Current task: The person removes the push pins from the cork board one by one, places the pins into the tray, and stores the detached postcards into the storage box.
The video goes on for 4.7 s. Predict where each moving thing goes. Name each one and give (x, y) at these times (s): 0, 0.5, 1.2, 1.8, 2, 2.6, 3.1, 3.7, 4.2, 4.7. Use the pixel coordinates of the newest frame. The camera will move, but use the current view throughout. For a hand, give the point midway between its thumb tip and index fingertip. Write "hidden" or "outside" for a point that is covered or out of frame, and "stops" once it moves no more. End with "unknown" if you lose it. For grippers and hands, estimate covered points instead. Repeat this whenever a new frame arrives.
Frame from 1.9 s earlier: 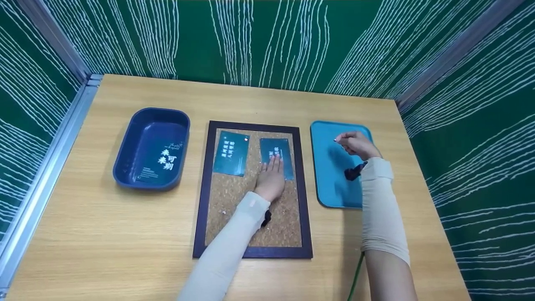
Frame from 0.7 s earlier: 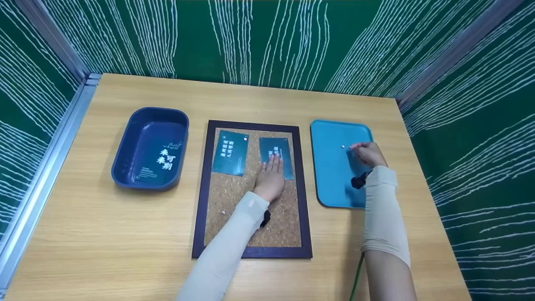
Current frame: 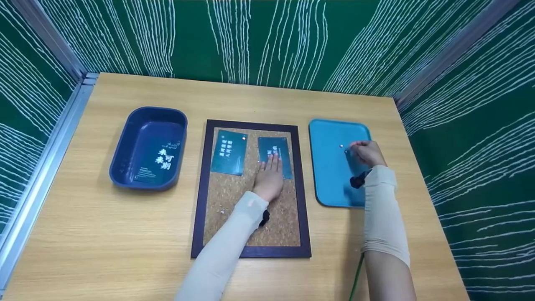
right hand: (361, 145) (360, 138) (327, 135) (304, 138) (301, 138) (297, 142) stops

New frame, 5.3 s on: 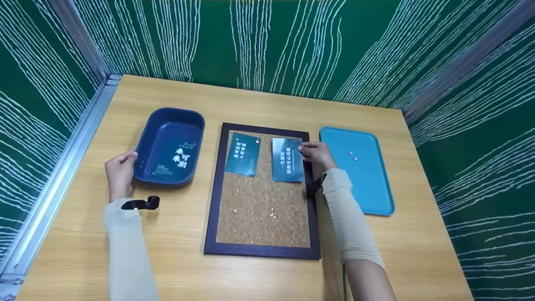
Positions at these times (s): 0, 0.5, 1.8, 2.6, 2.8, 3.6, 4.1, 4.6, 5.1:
teal postcard with two long lines of white text: (288, 160) (277, 149) (199, 142) (177, 149) (173, 149) (171, 153) (173, 158) stops
right hand: (311, 144) (301, 135) (228, 128) (205, 134) (201, 134) (199, 136) (202, 138) (203, 142) (209, 144)

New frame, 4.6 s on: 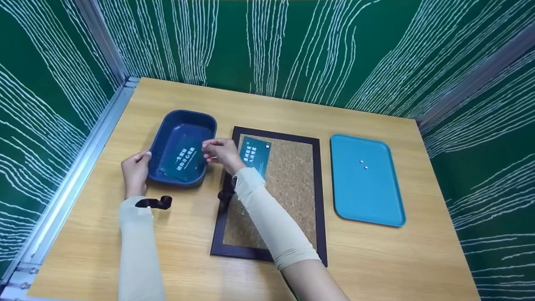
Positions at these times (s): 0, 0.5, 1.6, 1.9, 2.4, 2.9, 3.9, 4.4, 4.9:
left hand: (160, 150) (157, 148) (264, 148) (273, 156) (274, 160) (273, 162) unknown
right hand: (214, 144) (220, 146) (277, 140) (285, 140) (284, 142) (282, 143) stops

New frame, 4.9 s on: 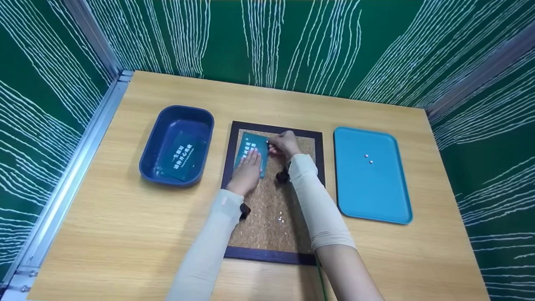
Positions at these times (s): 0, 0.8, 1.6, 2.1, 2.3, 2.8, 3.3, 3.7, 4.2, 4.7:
small silver push pin: (268, 142) (268, 142) (268, 141) (271, 141) (272, 142) (281, 147) (305, 149) (334, 152) (362, 154) (374, 158)
right hand: (280, 141) (280, 141) (281, 140) (283, 141) (285, 143) (294, 146) (320, 149) (346, 152) (375, 154) (387, 158)

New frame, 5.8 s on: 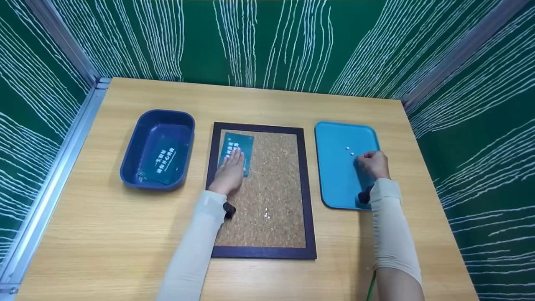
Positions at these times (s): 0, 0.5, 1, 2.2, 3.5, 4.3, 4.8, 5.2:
right hand: (369, 159) (369, 158) (370, 153) (316, 133) (270, 141) (268, 143) (261, 144) (261, 145)

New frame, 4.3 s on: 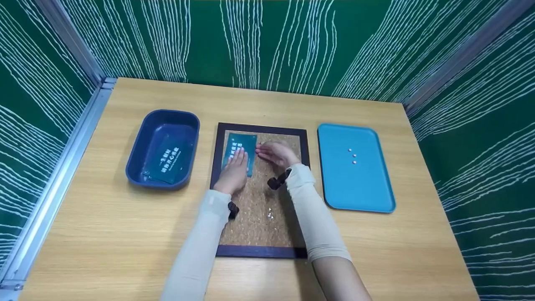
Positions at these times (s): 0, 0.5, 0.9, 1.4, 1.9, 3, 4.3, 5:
teal postcard with two short lines of white text: (240, 154) (240, 154) (239, 153) (239, 155) (239, 155) (239, 154) (216, 142) (180, 147)
right hand: (271, 144) (265, 145) (265, 146) (266, 147) (266, 147) (267, 146) (244, 130) (209, 135)

